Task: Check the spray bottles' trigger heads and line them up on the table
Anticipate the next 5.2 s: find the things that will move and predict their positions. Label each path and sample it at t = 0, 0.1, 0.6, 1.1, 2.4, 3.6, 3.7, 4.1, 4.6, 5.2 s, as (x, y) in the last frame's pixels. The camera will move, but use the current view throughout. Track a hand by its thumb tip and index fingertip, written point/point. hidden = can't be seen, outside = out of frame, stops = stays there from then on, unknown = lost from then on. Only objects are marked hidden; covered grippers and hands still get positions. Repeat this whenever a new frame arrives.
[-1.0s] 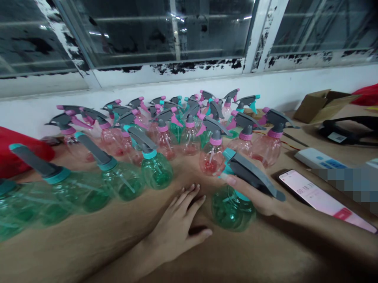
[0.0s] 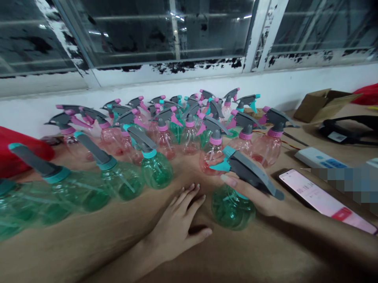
green spray bottle with teal trigger: (236, 197) (236, 197) (235, 197) (237, 197) (235, 195) (239, 199) (239, 199) (240, 200) (241, 200) (223, 195)
left hand: (210, 232)/(205, 198) (210, 232)/(205, 198) (210, 232)/(205, 198) (210, 232)/(205, 198) (209, 232)/(204, 198) (209, 231)/(205, 198) (209, 231)/(204, 197) (208, 230)/(204, 197) (208, 230)/(204, 197) (200, 238)/(197, 209)
right hand: (223, 179)/(225, 173) (223, 179)/(226, 174) (223, 180)/(229, 176) (224, 182)/(223, 179) (222, 178)/(234, 177) (225, 182)/(224, 175) (226, 183)/(222, 174) (226, 187)/(220, 176) (227, 209)/(226, 201) (221, 212)/(232, 181)

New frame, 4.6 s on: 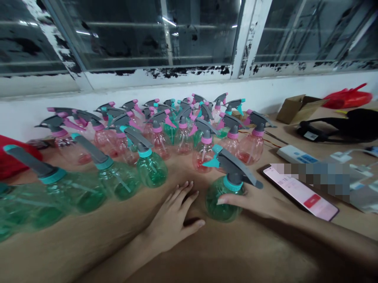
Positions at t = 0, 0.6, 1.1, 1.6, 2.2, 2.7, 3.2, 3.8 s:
green spray bottle with teal trigger: (228, 191) (213, 188) (181, 164) (178, 158) stops
pink spray bottle with pink trigger: (204, 152) (204, 152) (204, 152) (204, 152) (204, 152) (210, 159) (215, 196) (225, 201)
left hand: (202, 223)/(197, 193) (194, 230)/(191, 205) (181, 238)/(182, 213) (179, 237)/(182, 213) (185, 219)/(192, 203) (198, 202)/(200, 185) (215, 216)/(203, 185) (228, 226)/(214, 188)
right hand: (216, 198)/(216, 193) (212, 203)/(221, 175) (177, 173)/(188, 154) (177, 166)/(187, 143) (204, 150)/(213, 138) (204, 158)/(213, 145) (214, 198)/(224, 185) (215, 182)/(214, 172)

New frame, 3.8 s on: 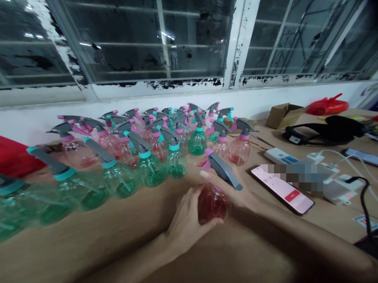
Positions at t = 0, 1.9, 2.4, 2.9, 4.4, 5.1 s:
pink spray bottle with pink trigger: (214, 194) (210, 179) (207, 176) (209, 177) hidden (209, 175)
left hand: (217, 218)/(205, 185) (198, 216)/(196, 194) stops
right hand: (202, 175)/(202, 169) (205, 164)/(205, 168) stops

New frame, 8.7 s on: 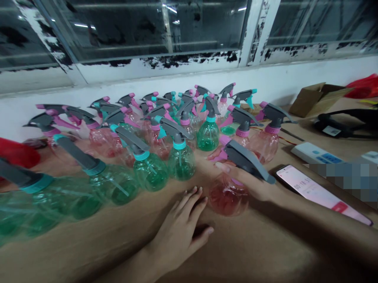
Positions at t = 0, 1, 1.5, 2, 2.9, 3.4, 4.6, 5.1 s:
pink spray bottle with pink trigger: (230, 186) (231, 185) (230, 185) (231, 187) (233, 189) (232, 191) (217, 164) (209, 153)

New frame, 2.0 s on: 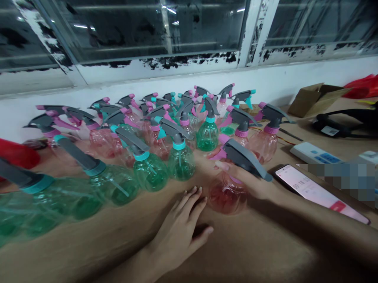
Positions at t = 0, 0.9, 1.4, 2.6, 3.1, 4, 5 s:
pink spray bottle with pink trigger: (230, 186) (232, 189) (231, 191) (216, 164) (209, 153) (211, 149) (211, 149)
pink spray bottle with pink trigger: (239, 141) (239, 141) (239, 141) (239, 141) (239, 141) (235, 142) (243, 218)

